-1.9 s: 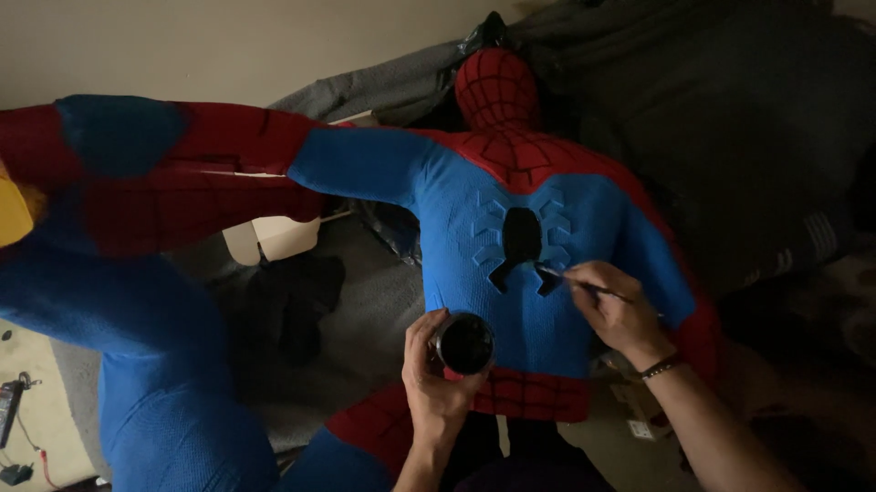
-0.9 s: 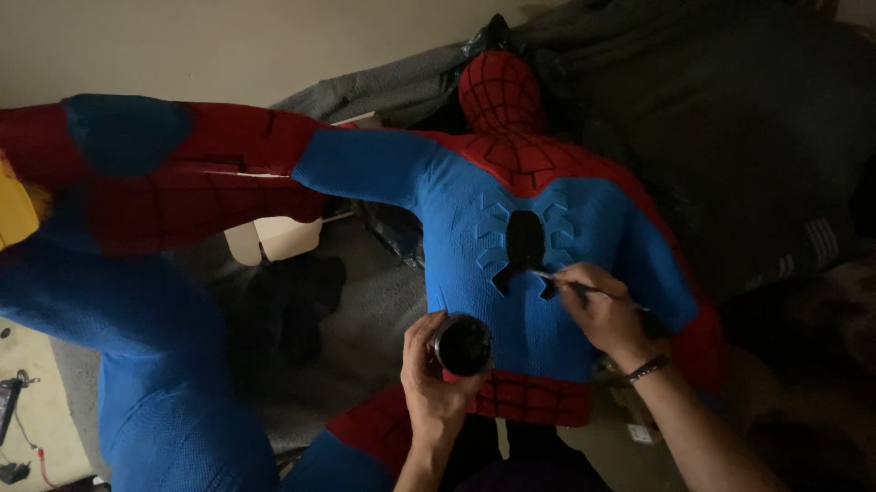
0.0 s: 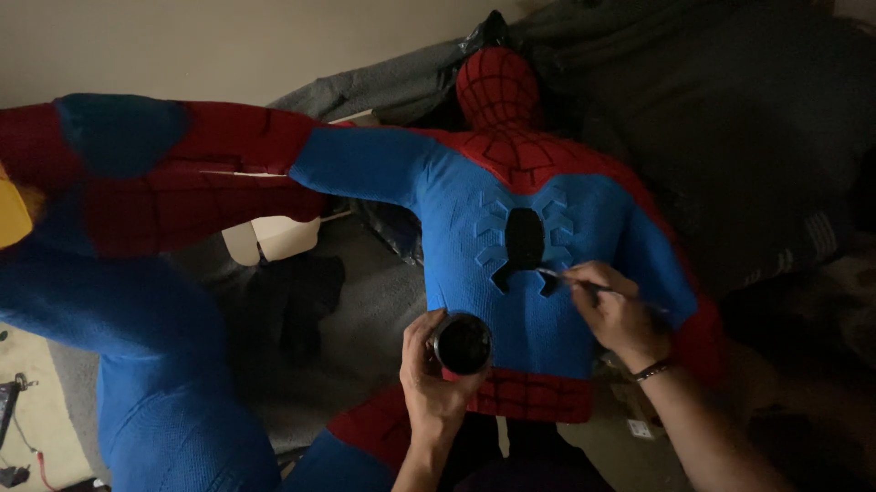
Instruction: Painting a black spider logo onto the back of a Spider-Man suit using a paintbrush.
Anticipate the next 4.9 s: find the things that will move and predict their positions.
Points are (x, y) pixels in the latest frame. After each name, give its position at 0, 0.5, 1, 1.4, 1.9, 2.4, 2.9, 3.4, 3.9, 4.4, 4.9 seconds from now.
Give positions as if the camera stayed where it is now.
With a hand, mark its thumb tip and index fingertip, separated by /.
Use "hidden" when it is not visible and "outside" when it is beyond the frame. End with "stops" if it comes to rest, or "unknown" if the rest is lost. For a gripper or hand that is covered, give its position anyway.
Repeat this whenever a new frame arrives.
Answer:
small jar of black paint: (461, 346) (461, 346) (458, 346) (460, 347) (462, 347) (465, 353) (488, 409) (478, 440) (483, 399) (463, 365) (451, 364)
thin paintbrush: (600, 288) (609, 282) (613, 277) (611, 268) (600, 269) (686, 277) (606, 452) outside (645, 348) (576, 248) (570, 250)
left hand: (485, 360)/(440, 310) (483, 360)/(439, 310) (482, 359)/(437, 310) (485, 361)/(438, 311) (485, 362)/(441, 311) (487, 370)/(447, 316) (515, 435)/(483, 365) (505, 472)/(474, 398) (507, 440)/(480, 364) (494, 391)/(454, 331) (483, 386)/(438, 328)
right hand: (577, 280)/(573, 274) (575, 275)/(572, 270) (581, 271)/(578, 265) (583, 266)/(580, 263) (576, 264)/(574, 261) (681, 277)/(667, 268) (548, 443)/(550, 431) (529, 482)/(532, 470) (641, 349)/(622, 340) (550, 248)/(555, 245) (540, 250)/(545, 251)

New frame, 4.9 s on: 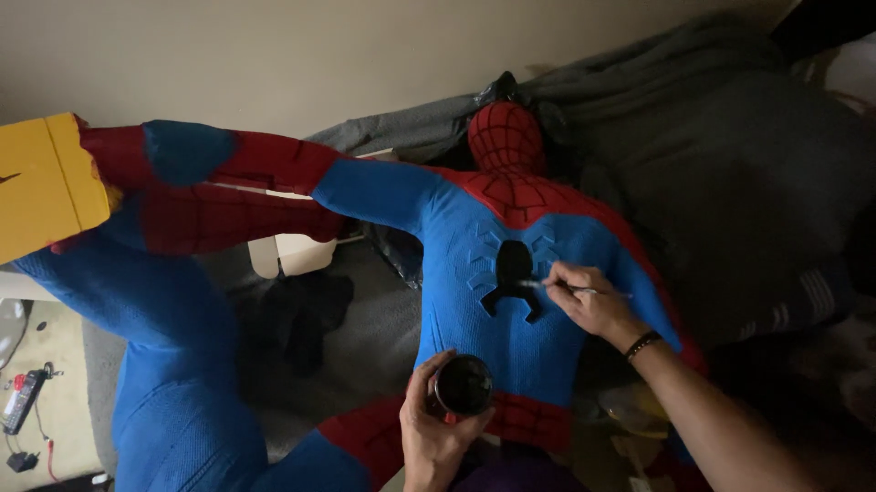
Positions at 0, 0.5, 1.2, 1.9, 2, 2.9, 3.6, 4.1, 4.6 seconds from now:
small jar of black paint: (461, 387) (459, 386) (458, 389) (455, 389) (456, 389) (476, 384) (500, 370) (478, 354) (451, 369)
thin paintbrush: (575, 288) (572, 279) (572, 285) (582, 305) (590, 302) (625, 305) (586, 370) (582, 289) (559, 271)
left hand: (490, 410)/(451, 352) (489, 411)/(449, 353) (487, 412)/(446, 353) (487, 410)/(444, 354) (488, 411)/(446, 354) (500, 407)/(462, 353) (509, 392)/(484, 338) (495, 374)/(465, 327) (471, 383)/(439, 336)
right hand: (547, 286)/(552, 288) (548, 272)/(552, 273) (547, 280)/(551, 280) (559, 299)/(565, 302) (563, 295)/(565, 298) (611, 311)/(604, 312) (538, 377)/(542, 377) (567, 294)/(566, 297) (525, 268)/(530, 268)

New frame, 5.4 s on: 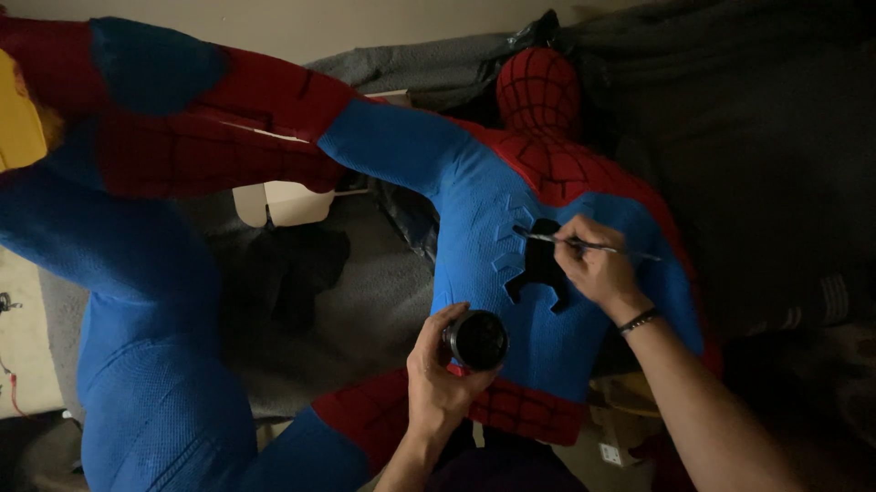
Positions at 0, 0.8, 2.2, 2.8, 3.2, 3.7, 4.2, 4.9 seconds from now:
small jar of black paint: (475, 342) (473, 342) (475, 345) (474, 346) (473, 344) (472, 344) (471, 346) (497, 341)
thin paintbrush: (587, 245) (600, 261) (601, 282) (605, 281) (607, 286) (600, 291) (606, 295) (734, 280)
left hand: (499, 359)/(465, 304) (496, 364)/(461, 305) (497, 367)/(464, 309) (496, 367)/(462, 309) (494, 365)/(461, 308) (494, 365)/(460, 307) (493, 363)/(459, 308) (516, 362)/(491, 304)
right hand: (559, 238)/(564, 240) (564, 249)/(568, 251) (570, 272)/(573, 275) (562, 270)/(565, 268) (567, 276)/(570, 275) (567, 282)/(569, 281) (567, 282)/(569, 281) (734, 286)/(720, 281)

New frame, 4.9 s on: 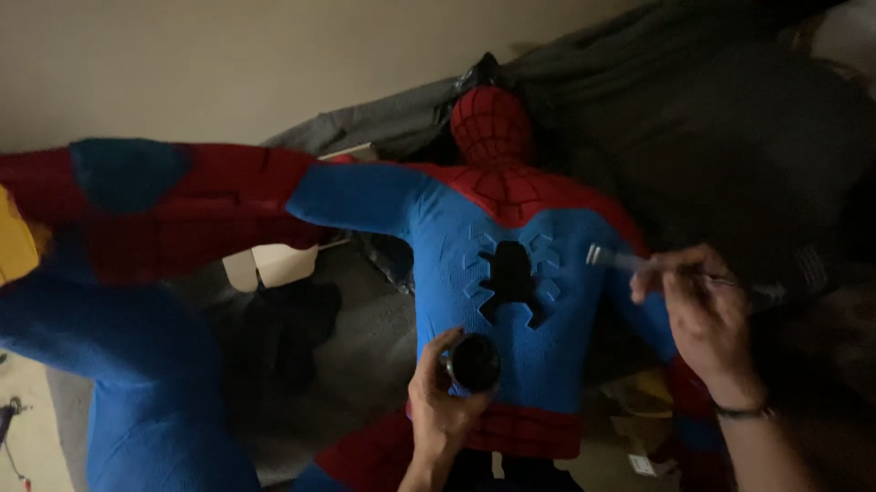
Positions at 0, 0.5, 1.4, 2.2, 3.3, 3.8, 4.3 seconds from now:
small jar of black paint: (471, 364) (515, 356) (481, 371) (446, 381) stops
thin paintbrush: (665, 268) (610, 354) (583, 277) (539, 273) (543, 272) (556, 275) (548, 282)
left hand: (492, 381)/(460, 329) (527, 384)/(505, 320) (499, 392)/(469, 336) (469, 397)/(430, 346) stops
right hand: (667, 273)/(654, 270) (559, 367)/(557, 363) (548, 284)/(540, 286) (513, 277)/(509, 278) (514, 274)/(511, 274) (525, 276)/(523, 275) (517, 280)/(513, 278)

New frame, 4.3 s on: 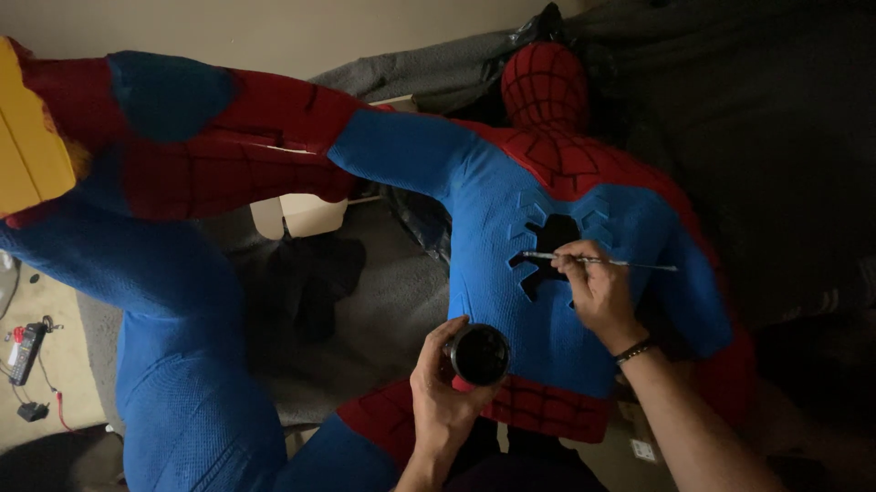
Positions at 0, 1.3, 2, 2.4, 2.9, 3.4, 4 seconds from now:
thin paintbrush: (597, 261) (590, 271) (603, 269) (604, 274) (612, 292) (613, 305) (662, 309)
right hand: (563, 256)/(558, 253) (554, 268)/(550, 267) (569, 262)/(564, 261) (570, 268)/(566, 264) (578, 284)/(574, 283) (573, 296)/(569, 293) (618, 299)/(613, 298)

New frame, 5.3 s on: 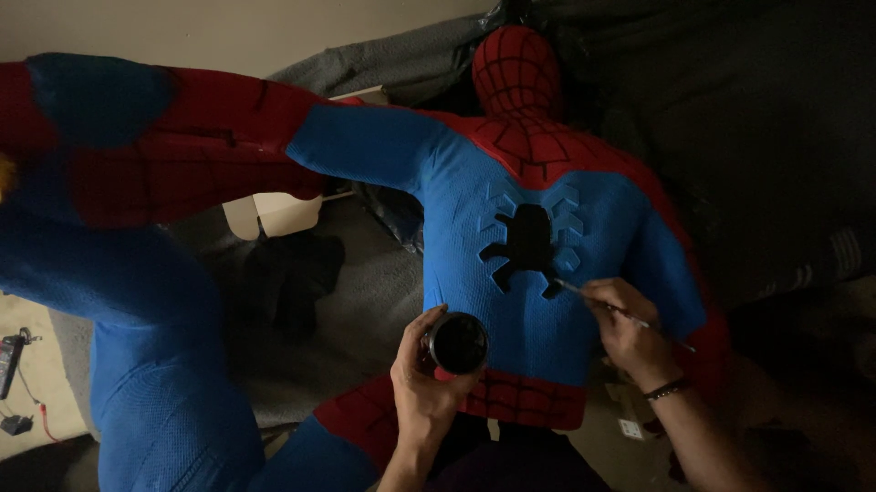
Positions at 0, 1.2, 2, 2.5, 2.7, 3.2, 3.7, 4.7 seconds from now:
small jar of black paint: (456, 344) (458, 344) (471, 342) (506, 331) (528, 326) (560, 326) (561, 331) (507, 349)
thin paintbrush: (623, 314) (626, 279) (635, 282) (648, 275) (725, 292) (651, 327) (702, 316) (625, 248)
left hand: (482, 360)/(441, 307) (482, 359)/(442, 307) (497, 360)/(459, 305) (527, 353)/(495, 294) (550, 348)/(519, 292) (576, 345)/(551, 292) (583, 353)/(552, 297) (532, 364)/(488, 314)
right hand: (596, 300)/(589, 293) (601, 267)/(597, 265) (610, 272)/(604, 268) (616, 270)/(612, 266) (673, 282)/(666, 278) (604, 337)/(606, 333) (652, 322)/(638, 316) (583, 254)/(586, 245)

